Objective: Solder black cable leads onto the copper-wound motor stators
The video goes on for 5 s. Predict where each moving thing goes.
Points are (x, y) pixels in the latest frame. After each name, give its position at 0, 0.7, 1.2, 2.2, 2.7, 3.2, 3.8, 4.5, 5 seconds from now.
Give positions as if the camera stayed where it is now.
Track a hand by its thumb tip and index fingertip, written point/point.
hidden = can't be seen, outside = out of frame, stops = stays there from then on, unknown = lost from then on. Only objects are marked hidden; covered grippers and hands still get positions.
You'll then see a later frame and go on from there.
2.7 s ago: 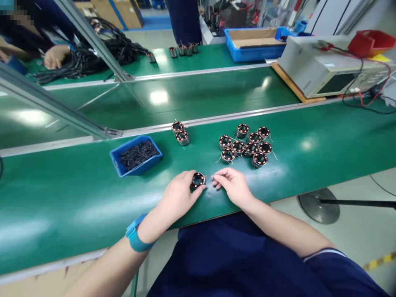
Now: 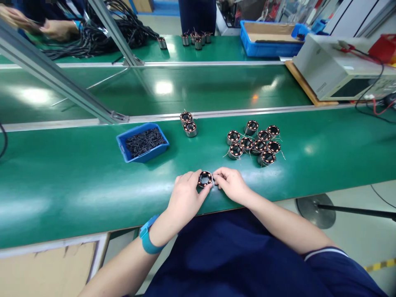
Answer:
copper-wound motor stator: (205, 179) (207, 180) (207, 180) (205, 180) (204, 179) (204, 180) (209, 160) (212, 145) (212, 145)
copper-wound motor stator: (191, 129) (191, 129) (191, 129) (191, 129) (191, 129) (191, 129) (191, 129) (187, 153) (195, 175)
left hand: (208, 185)/(203, 172) (207, 185)/(202, 172) (207, 184)/(202, 172) (207, 184)/(203, 173) (207, 184)/(202, 172) (207, 183)/(201, 172) (213, 165)/(205, 152) (193, 158)/(189, 155) (198, 179)/(196, 168)
right hand: (214, 175)/(212, 178) (213, 177)/(211, 181) (216, 175)/(216, 177) (212, 174)/(208, 177) (214, 174)/(212, 176) (211, 181)/(208, 182) (215, 179)/(216, 181) (208, 166)/(204, 168) (203, 166)/(204, 166)

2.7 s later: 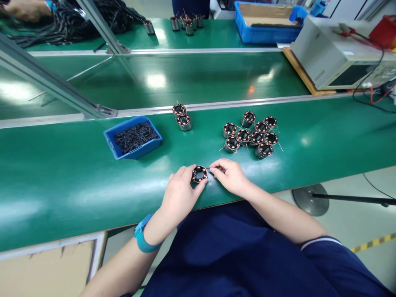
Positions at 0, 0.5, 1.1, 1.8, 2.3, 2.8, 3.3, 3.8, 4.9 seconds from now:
copper-wound motor stator: (199, 174) (199, 175) (203, 154) (206, 139) stops
copper-wound motor stator: (184, 122) (184, 122) (184, 122) (182, 148) (190, 170) (190, 170) (190, 169) (191, 172) (196, 162)
copper-wound motor stator: (179, 111) (179, 111) (179, 111) (179, 111) (179, 111) (179, 111) (179, 111) (179, 111) (180, 127)
left hand: (204, 179)/(198, 167) (203, 178)/(196, 167) (209, 159)/(200, 146) (187, 152)/(184, 150) (193, 174)/(191, 163) (193, 174)/(191, 163) (193, 174)/(191, 163) (193, 174)/(190, 164) (183, 131)/(179, 129)
right hand: (211, 169)/(209, 171) (207, 176)/(204, 177) (211, 174)/(213, 176) (204, 161)/(200, 163) (198, 161)/(200, 161) (199, 162)/(201, 161) (199, 164)/(198, 165) (201, 167)/(196, 170) (206, 130)/(201, 129)

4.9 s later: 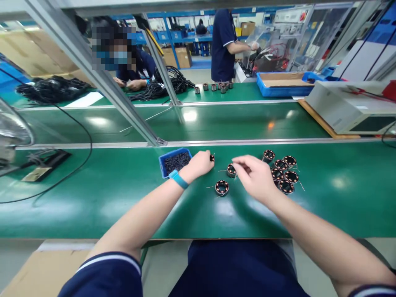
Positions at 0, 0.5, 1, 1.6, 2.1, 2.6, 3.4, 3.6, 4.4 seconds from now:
copper-wound motor stator: (211, 158) (194, 192) (191, 196) (178, 212) (177, 213) (178, 212) (180, 214) (181, 211) hidden
left hand: (213, 161)/(210, 160) (196, 199)/(196, 186) (195, 200)/(195, 185) (181, 217)/(185, 201) (180, 218)/(185, 201) (180, 218)/(184, 201) (191, 219)/(184, 202) (190, 217)/(183, 201) (223, 191)/(226, 168)
right hand: (235, 165)/(231, 164) (180, 164)/(179, 164) (179, 155)/(177, 157) (187, 205)/(188, 205) (185, 207)/(187, 206) (189, 207)/(186, 213) (188, 219)/(183, 210) (189, 217)/(187, 206) (281, 178)/(279, 156)

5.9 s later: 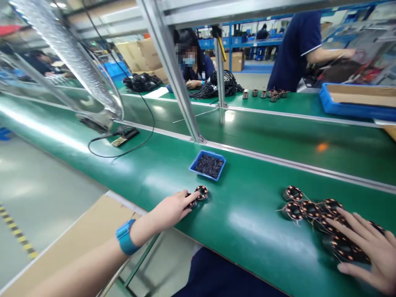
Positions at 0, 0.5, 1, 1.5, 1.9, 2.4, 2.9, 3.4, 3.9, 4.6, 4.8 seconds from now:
copper-wound motor stator: (202, 194) hidden hidden hidden hidden (141, 152) stops
copper-wound motor stator: (191, 200) hidden hidden hidden hidden (135, 160) stops
bunch of copper-wound stators: hidden (323, 219) (322, 216) (331, 223) (320, 222) (277, 224) (210, 209) (159, 179) (153, 170) stops
small blue bin of black sleeves: (208, 165) (208, 165) (208, 165) (208, 165) (208, 165) (208, 165) (208, 165) (208, 165) (205, 166) (217, 172) (237, 163)

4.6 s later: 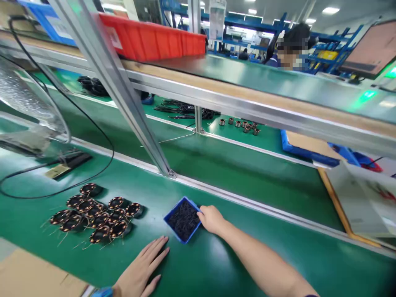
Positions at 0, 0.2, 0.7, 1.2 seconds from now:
small blue bin of black sleeves: (184, 219) (206, 210) (228, 165) (242, 137)
left hand: (156, 272)/(170, 249) (154, 272)/(168, 247) (154, 268)/(166, 238) (152, 282)/(169, 239)
right hand: (198, 213)/(200, 217) (219, 206)/(220, 213) unknown

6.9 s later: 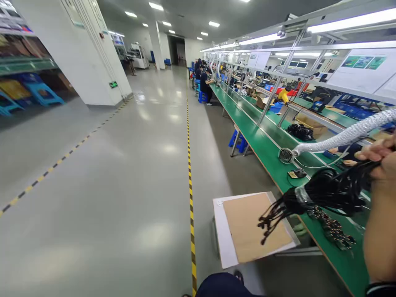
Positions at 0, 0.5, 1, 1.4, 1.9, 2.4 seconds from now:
bundle of black cables: hidden (252, 172) (236, 123) (226, 130) (242, 124) (252, 133)

